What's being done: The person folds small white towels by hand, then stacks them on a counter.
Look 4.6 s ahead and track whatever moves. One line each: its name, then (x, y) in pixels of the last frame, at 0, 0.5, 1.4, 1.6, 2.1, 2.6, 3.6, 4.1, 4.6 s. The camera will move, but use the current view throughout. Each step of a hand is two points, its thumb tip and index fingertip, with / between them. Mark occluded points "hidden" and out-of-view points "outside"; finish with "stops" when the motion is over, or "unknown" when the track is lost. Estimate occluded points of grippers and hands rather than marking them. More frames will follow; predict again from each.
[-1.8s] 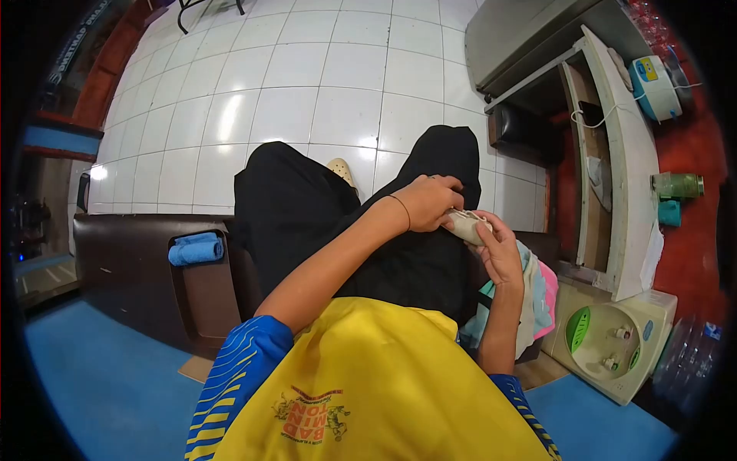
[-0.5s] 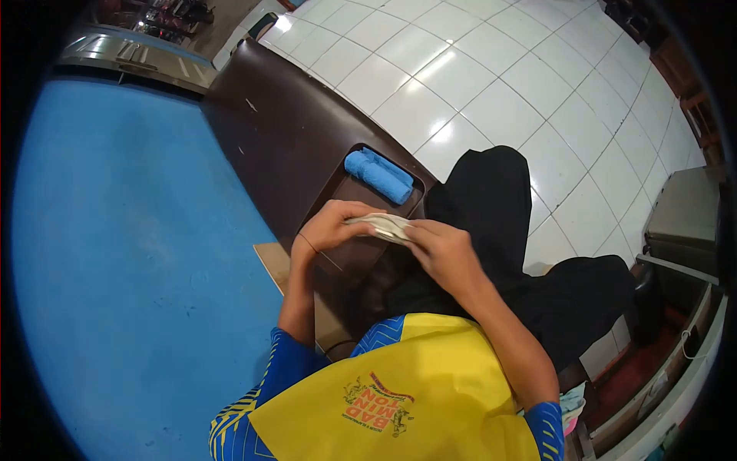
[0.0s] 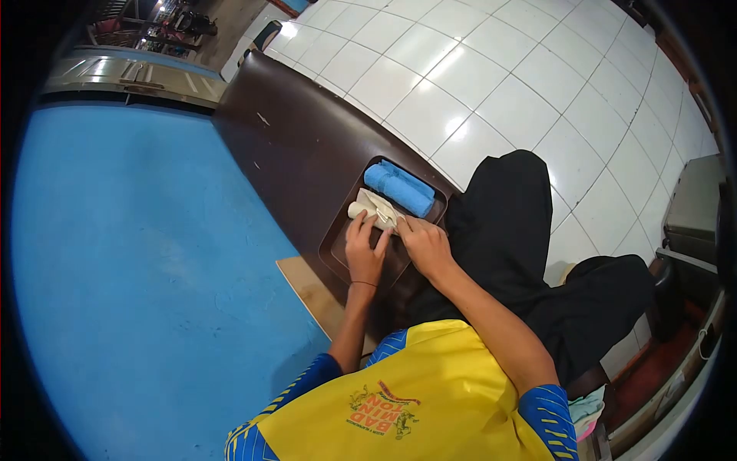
rolled cream towel: (377, 212) (391, 207) stops
left hand: (386, 229)/(373, 216) (402, 212)/(391, 196) (409, 208)/(399, 180) (406, 199)/(394, 174) (403, 187)/(389, 164) (401, 184)/(388, 161) (511, 226)/(508, 198) (568, 281)/(572, 269) (568, 282)/(571, 271)
right hand: (403, 230)/(403, 222) (414, 230)/(416, 219) (419, 223)/(423, 197) (418, 228)/(421, 196) (417, 233)/(418, 197) (418, 232)/(420, 196) (506, 226)/(523, 191) (604, 292)/(615, 280) (594, 413)/(602, 419)

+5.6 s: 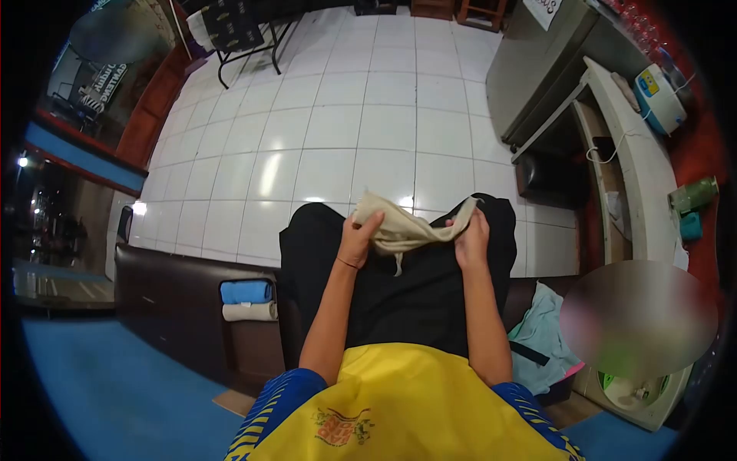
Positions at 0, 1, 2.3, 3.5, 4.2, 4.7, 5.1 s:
cream towel with small tag: (405, 230) (399, 208) (404, 211) (400, 209) (404, 209) (402, 200) (406, 214)
left hand: (381, 211)/(383, 205) (332, 197)/(331, 193) (334, 196)/(333, 190) (344, 198)/(343, 189) stops
right hand: (471, 207)/(464, 203) (463, 196)/(466, 192) (464, 198)/(463, 192) (441, 203)/(448, 196) (453, 201)/(454, 195) stops

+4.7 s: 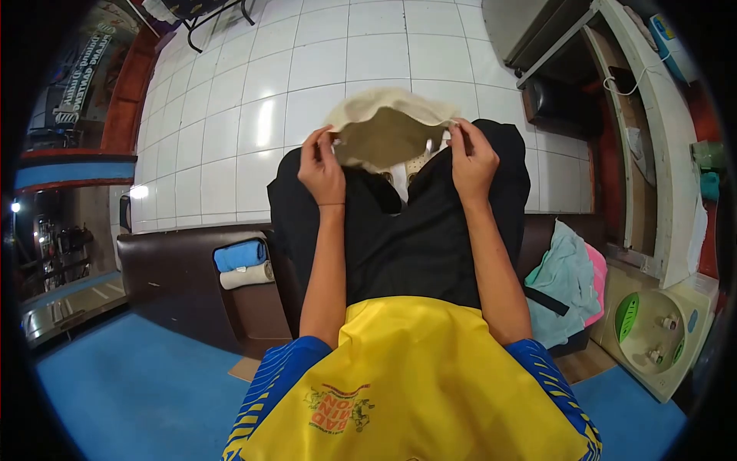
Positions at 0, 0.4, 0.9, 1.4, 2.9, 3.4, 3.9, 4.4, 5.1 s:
cream towel with small tag: (389, 130) (397, 146) (394, 146) (398, 147) (395, 139) (402, 135) (479, 215) (474, 198) (479, 194)
left hand: (319, 136)/(323, 128) (321, 134)/(320, 130) (332, 137)/(327, 133) (338, 144)/(336, 139) (317, 138)/(316, 133) (250, 137)/(255, 128) (393, 119)/(392, 107) (457, 211)/(440, 166) (439, 182)/(439, 158)
right hand: (458, 126)/(459, 119) (458, 125)/(457, 116) (451, 133)/(452, 123) (453, 135)/(452, 126) (469, 125)/(472, 117) (565, 123)/(559, 112) (580, 129)/(578, 121) (520, 184)/(534, 173) (545, 192)/(539, 184)

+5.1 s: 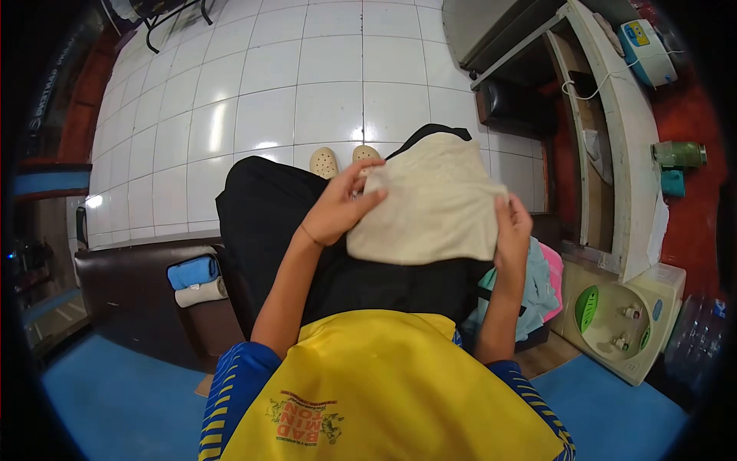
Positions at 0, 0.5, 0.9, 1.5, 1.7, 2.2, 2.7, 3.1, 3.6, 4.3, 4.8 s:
cream towel with small tag: (430, 204) (437, 218) (431, 229) (426, 228) (425, 228) (429, 223) (427, 223) (418, 226) (417, 221) stops
left hand: (387, 194)/(388, 168) (392, 235)/(387, 206) (384, 254)/(372, 220) (411, 271)/(418, 244) (416, 279)/(426, 262) (414, 273)/(421, 265) (425, 262)/(426, 251) (445, 255)/(453, 215) stops
right hand: (498, 198)/(491, 191) (507, 254)/(523, 230) (493, 273)/(491, 259) (430, 228)/(432, 214) (484, 194)/(483, 195) (482, 191)/(487, 179) (496, 174)/(493, 175) (438, 163)/(441, 153) (443, 166)/(443, 159) (398, 138)/(384, 114) (382, 144)/(384, 146)

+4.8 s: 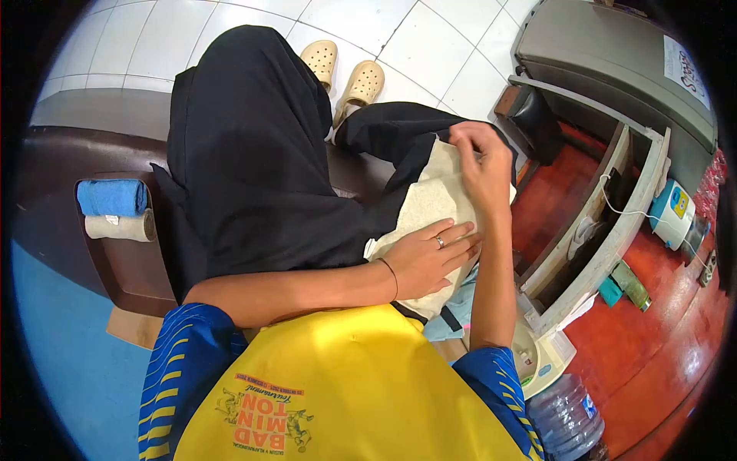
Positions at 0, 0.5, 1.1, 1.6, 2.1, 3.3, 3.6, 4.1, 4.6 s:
cream towel with small tag: (433, 226) (437, 225) (441, 223) (441, 221) (442, 220) (449, 241) (454, 245) (461, 250) (462, 249)
right hand: (458, 133)/(455, 132) (448, 171)/(451, 147) (521, 161)/(522, 154) (517, 167)/(517, 163) (492, 169)/(493, 164) (505, 214)/(510, 206) (478, 208)/(484, 203) (542, 236)/(546, 238) (513, 209)/(512, 203)

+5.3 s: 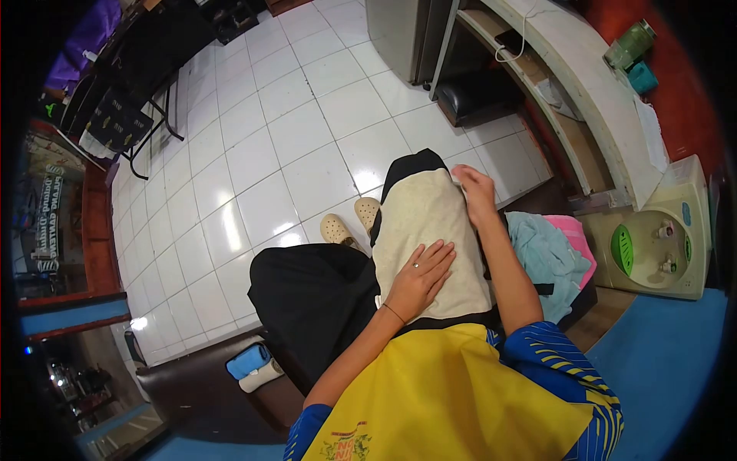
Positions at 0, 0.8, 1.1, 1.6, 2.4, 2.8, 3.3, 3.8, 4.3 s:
cream towel with small tag: (426, 244) (427, 244) (429, 243) (428, 244) (421, 252) (415, 255) stops
left hand: (446, 275)/(455, 252) (447, 274)/(455, 252) (447, 274)/(454, 253) (446, 274)/(455, 253) (403, 234)/(400, 230) (338, 223)/(346, 223) (385, 253)/(384, 237) (324, 226)/(333, 226) (392, 261)/(388, 241)
right hand: (455, 171)/(452, 170) (457, 168)/(455, 169) (464, 180)/(460, 180) (443, 189)/(444, 177) (424, 202)/(425, 202) stops

